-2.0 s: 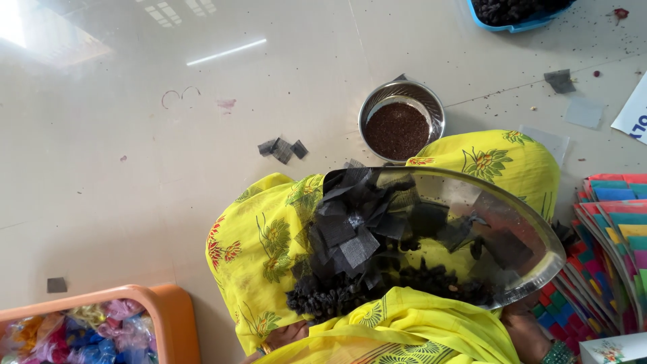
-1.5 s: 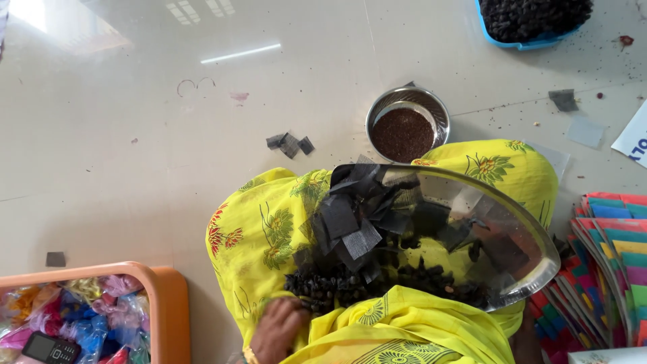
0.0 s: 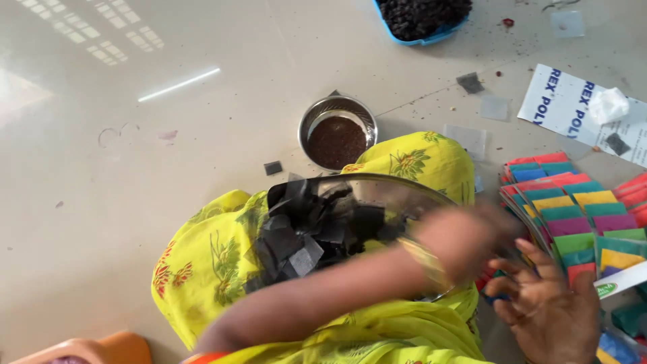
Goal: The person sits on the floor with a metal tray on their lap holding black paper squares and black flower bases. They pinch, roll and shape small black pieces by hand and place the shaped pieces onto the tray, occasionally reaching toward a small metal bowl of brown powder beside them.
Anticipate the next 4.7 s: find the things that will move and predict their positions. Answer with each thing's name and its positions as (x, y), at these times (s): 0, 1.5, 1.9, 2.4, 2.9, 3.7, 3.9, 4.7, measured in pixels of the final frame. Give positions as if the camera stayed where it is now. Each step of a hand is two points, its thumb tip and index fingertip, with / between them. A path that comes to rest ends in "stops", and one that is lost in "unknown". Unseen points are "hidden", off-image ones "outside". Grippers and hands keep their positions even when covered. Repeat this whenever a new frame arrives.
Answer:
oval steel tray: (366, 233) (366, 233) (366, 233) (366, 233) (366, 233) (391, 247) (386, 255) (373, 261)
garland of black fabric buds: (295, 324) (295, 324) (295, 324) (295, 324) (295, 324) (295, 324) (310, 310) (305, 304)
black fabric square: (469, 83) (369, 91) (380, 104) hidden hidden hidden hidden hidden
small bunch of black fabric squares: (273, 168) (285, 184) hidden hidden hidden hidden hidden hidden
left hand: (476, 248)/(497, 229) (286, 203)/(295, 180) (274, 190)/(280, 186) (303, 202)/(302, 195) (509, 325)/(553, 308) (263, 291)/(264, 279) (272, 288)/(269, 277) (283, 287)/(261, 267)
right hand: (587, 273)/(528, 254) (380, 101)/(357, 83) (389, 109)/(384, 110) (547, 200)/(550, 197) (573, 270)/(577, 243) (509, 203)/(485, 204) (502, 230)/(490, 222) (461, 197)/(454, 187)

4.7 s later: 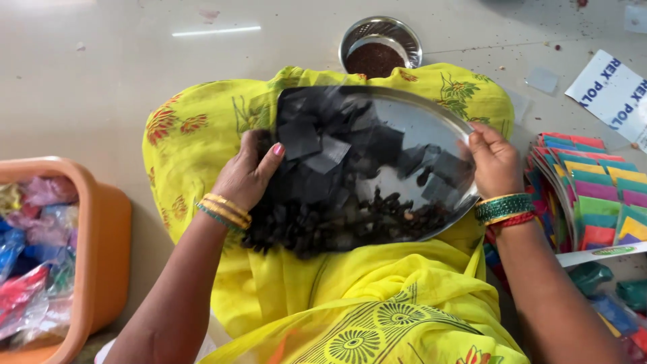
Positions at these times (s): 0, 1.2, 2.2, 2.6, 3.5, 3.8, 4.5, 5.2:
oval steel tray: (372, 167) (379, 151) stops
garland of black fabric buds: (283, 229) (264, 206) (276, 186) (277, 200) (273, 209) (272, 208) (271, 209) (276, 204)
left hand: (279, 147)/(262, 135) (246, 217)/(262, 171) (286, 169)/(286, 164) (270, 224)/(296, 185) (330, 218)/(350, 212) (348, 239)/(370, 199) (344, 233)/(360, 203) (350, 210)/(357, 210)
right hand: (473, 136)/(467, 126) (344, 234)/(332, 214) (357, 234)/(333, 191) (368, 217)/(351, 198) (379, 227)/(374, 226) (378, 226)/(373, 223) (374, 225)/(372, 222) (396, 230)/(395, 229)

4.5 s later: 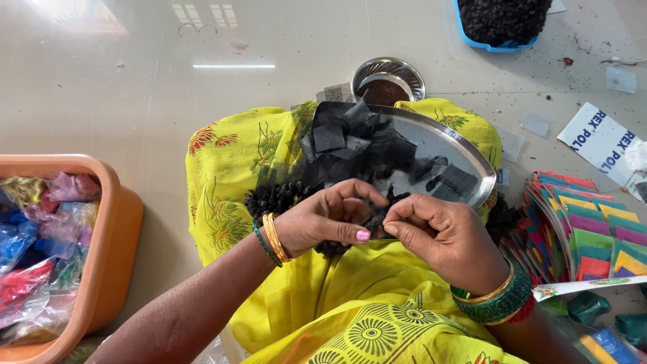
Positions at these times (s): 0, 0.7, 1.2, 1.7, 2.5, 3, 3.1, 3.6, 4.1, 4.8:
garland of black fabric buds: (295, 207) (298, 206) (292, 208) (290, 210) (279, 212) (281, 212) (283, 211) stops
small black fabric bud: hidden hidden hidden hidden (436, 177) (517, 159) (447, 177) (364, 203) hidden hidden
left hand: (364, 236)/(379, 210) (368, 216)/(374, 218) (361, 222)/(361, 220) (362, 220)/(358, 220) (349, 203)/(347, 204) (347, 196)/(347, 198) (349, 196)/(349, 198) (355, 207)/(357, 204) (346, 204)/(347, 203) (365, 211)/(365, 210)
right hand: (392, 230)/(390, 228) (412, 239)/(411, 239) (553, 266)/(546, 262) (478, 208)/(473, 196) (445, 184)/(446, 175) (523, 167)/(519, 167) (467, 182)/(463, 174) (371, 208)/(370, 202) (392, 213)/(379, 192) (365, 195)/(364, 199)

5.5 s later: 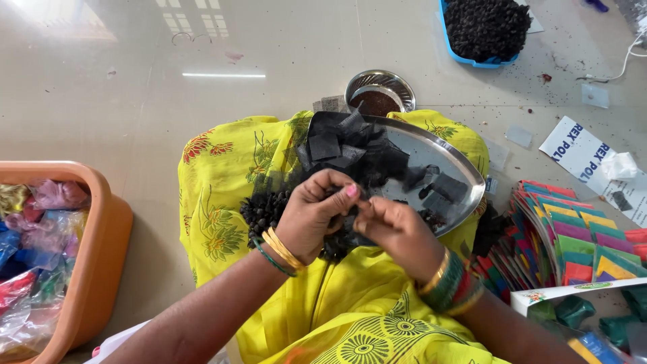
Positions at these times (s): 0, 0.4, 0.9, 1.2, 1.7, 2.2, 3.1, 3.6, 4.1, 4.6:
left hand: (355, 193)/(351, 194) (361, 213)/(358, 214) (352, 205)/(343, 195) (364, 216)/(354, 205) (354, 205)/(357, 194) (331, 184)/(332, 179) (349, 202)/(355, 190) (345, 186)/(349, 184) (357, 222)/(357, 221) (355, 209)/(352, 212)
right hand: (363, 223)/(360, 224) (413, 198)/(409, 198) (422, 281)/(393, 276) (390, 238)/(394, 168) (391, 245)/(367, 228) (472, 228)/(457, 189) (383, 250)/(359, 221) (542, 224)/(551, 207) (530, 223)/(523, 205) (377, 217)/(379, 206)

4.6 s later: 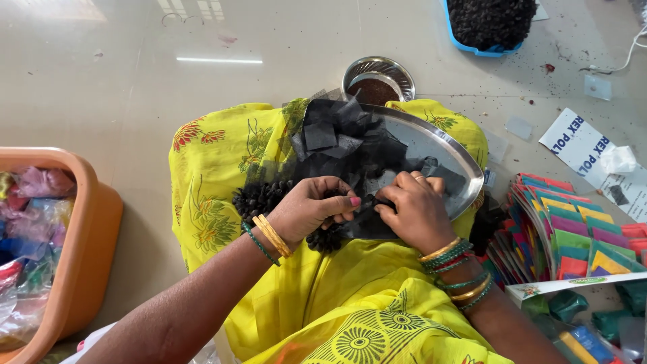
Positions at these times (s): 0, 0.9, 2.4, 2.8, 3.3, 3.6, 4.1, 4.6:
small black fabric bud: (378, 202) (397, 192) (362, 193) hidden hidden hidden hidden hidden
left hand: (355, 202)/(352, 205) (349, 195)/(346, 199) (352, 200)/(354, 196) (358, 198)/(353, 194) (365, 199)/(362, 190) (358, 188)/(354, 187) (368, 219)/(367, 217) (353, 203)/(346, 194)
right hand: (377, 211)/(380, 200) (402, 191)/(402, 189) (377, 209)/(375, 179) (400, 193)/(397, 195) (396, 173)/(392, 176) (386, 197)/(383, 201) (402, 192)/(399, 193) (435, 270)/(428, 263)

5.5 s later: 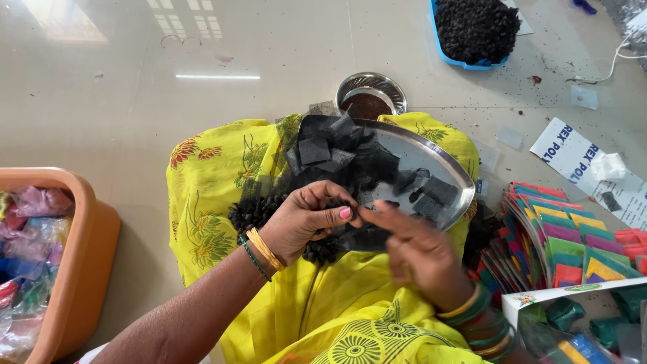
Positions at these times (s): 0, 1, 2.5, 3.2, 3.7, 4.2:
left hand: (347, 210)/(349, 204) (348, 218)/(341, 211) (331, 188)/(336, 187) (353, 264)/(355, 258) (352, 264)/(353, 257) (351, 287)/(353, 282)
right hand: (407, 248)/(390, 208) (367, 251)/(366, 189) (483, 231)/(474, 225) (493, 221)/(485, 206) (402, 222)/(399, 209) (363, 205)/(337, 200)

